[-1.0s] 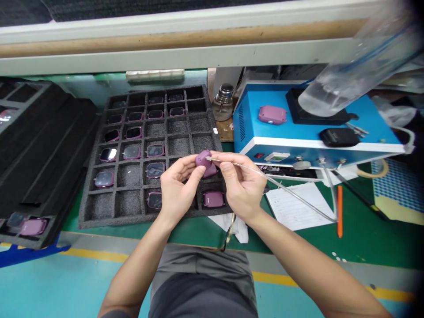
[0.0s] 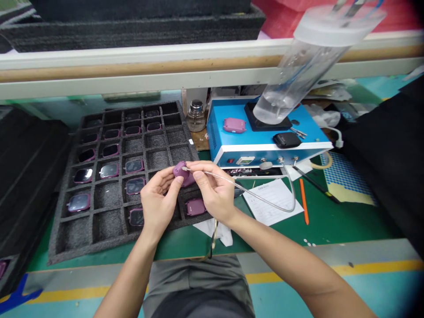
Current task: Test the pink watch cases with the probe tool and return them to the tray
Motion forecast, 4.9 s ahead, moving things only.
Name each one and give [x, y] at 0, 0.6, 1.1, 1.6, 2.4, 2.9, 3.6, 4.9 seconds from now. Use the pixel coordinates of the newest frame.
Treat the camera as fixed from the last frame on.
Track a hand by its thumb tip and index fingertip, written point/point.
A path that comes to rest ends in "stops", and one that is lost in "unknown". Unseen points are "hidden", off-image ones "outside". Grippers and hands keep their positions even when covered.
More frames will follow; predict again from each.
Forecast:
probe tool with clear tube: [204, 172] [203, 172] [203, 172] [209, 170] [209, 165] stops
pink watch case: [181, 170] [181, 170] [181, 170] [182, 153] stops
pink watch case: [154, 126] [154, 126] [154, 126] [154, 126] [155, 123] [180, 169] [177, 167] [179, 163]
left hand: [185, 177]/[179, 167] [185, 177]/[180, 167] [186, 176]/[180, 167] [178, 157]/[185, 150] [155, 127]/[158, 125] [187, 171]/[178, 163] stops
right hand: [196, 172]/[189, 171] [196, 172]/[189, 171] [195, 172]/[189, 172] [204, 172]/[197, 170] [201, 164]/[195, 165] [207, 170]/[199, 166] [206, 170]/[201, 167] [201, 167]/[196, 165]

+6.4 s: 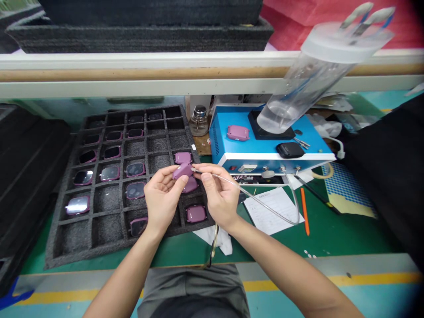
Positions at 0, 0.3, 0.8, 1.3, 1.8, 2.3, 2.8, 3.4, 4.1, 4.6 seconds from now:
probe tool with clear tube: [211, 173] [211, 173] [211, 177] [212, 173] [211, 175] [209, 179] [205, 178] [204, 178] [207, 177] [207, 176]
pink watch case: [182, 171] [182, 172] [181, 173] [179, 140] stops
pink watch case: [154, 117] [154, 117] [154, 117] [154, 116] [154, 116] [184, 179] [183, 178] [182, 179] [185, 174] [184, 173]
left hand: [191, 177]/[180, 168] [190, 177]/[180, 168] [186, 177]/[183, 165] [173, 129]/[176, 129] [158, 117]/[159, 114] [189, 180]/[184, 173] [189, 181]/[186, 173] [189, 181]/[187, 174] [189, 179]/[184, 172] [189, 179]/[184, 171]

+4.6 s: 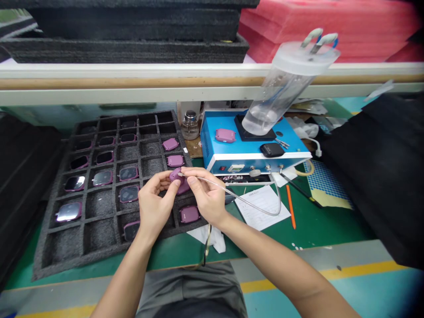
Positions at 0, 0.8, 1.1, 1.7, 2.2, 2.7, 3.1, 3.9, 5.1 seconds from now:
probe tool with clear tube: [198, 177] [198, 177] [197, 178] [198, 177] [197, 177] [196, 183] [197, 185] [197, 185] [193, 185]
pink watch case: [176, 175] [176, 175] [175, 176] [176, 176] [175, 176] [168, 131] stops
pink watch case: [132, 231] [132, 231] [132, 231] [132, 231] [132, 231] [132, 231] [132, 231] [133, 222] [173, 185]
left hand: [181, 181]/[176, 173] [181, 181]/[176, 174] [181, 181]/[176, 174] [181, 181]/[176, 174] [180, 182]/[176, 175] [176, 118]/[172, 122] [130, 244]/[139, 237] [128, 228]/[136, 211] [179, 190]/[173, 183]
right hand: [190, 178]/[183, 176] [189, 178]/[184, 177] [189, 178]/[184, 177] [189, 178]/[183, 176] [189, 178]/[183, 177] [189, 183]/[183, 183] stops

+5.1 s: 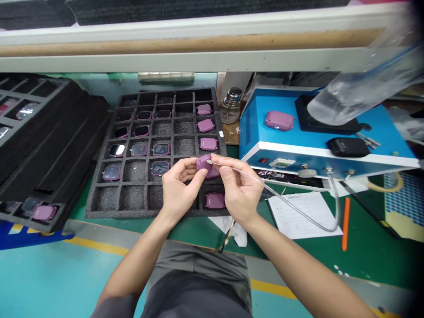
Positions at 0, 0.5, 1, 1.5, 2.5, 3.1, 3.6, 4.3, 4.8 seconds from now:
pink watch case: [204, 163] [204, 163] [204, 164] [205, 160] [205, 160] [205, 161] [204, 161] [205, 85] [202, 94]
left hand: [209, 170]/[203, 162] [209, 170]/[203, 162] [208, 170]/[204, 162] [208, 168]/[202, 159] [208, 168]/[202, 159] [208, 168]/[202, 159] [208, 168]/[201, 159] [199, 89]/[204, 88] [160, 162]/[164, 158]

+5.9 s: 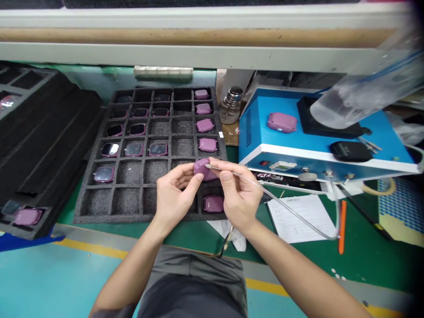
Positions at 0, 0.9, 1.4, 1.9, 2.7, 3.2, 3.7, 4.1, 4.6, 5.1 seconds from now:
pink watch case: [201, 168] [201, 168] [202, 167] [201, 164] [201, 164] [201, 164] [201, 164] [202, 164] [202, 164] [182, 200]
left hand: [206, 175]/[202, 167] [204, 176]/[202, 167] [205, 176]/[201, 167] [205, 174]/[199, 164] [204, 174]/[198, 164] [204, 174]/[198, 164] [205, 174]/[199, 164] [205, 174]/[198, 164] [205, 174]/[198, 164] [181, 197]/[191, 188]

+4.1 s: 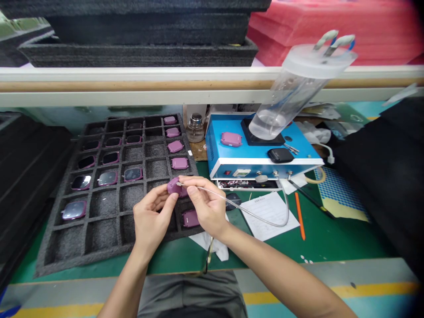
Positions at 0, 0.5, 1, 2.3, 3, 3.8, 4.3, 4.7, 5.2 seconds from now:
pink watch case: [175, 185] [175, 186] [160, 223] [171, 227] stops
pink watch case: [132, 174] [132, 174] [132, 174] [177, 190] [176, 190] [176, 190] stops
left hand: [179, 194]/[173, 186] [179, 194]/[173, 186] [160, 220]/[169, 210] [180, 194]/[174, 186] stops

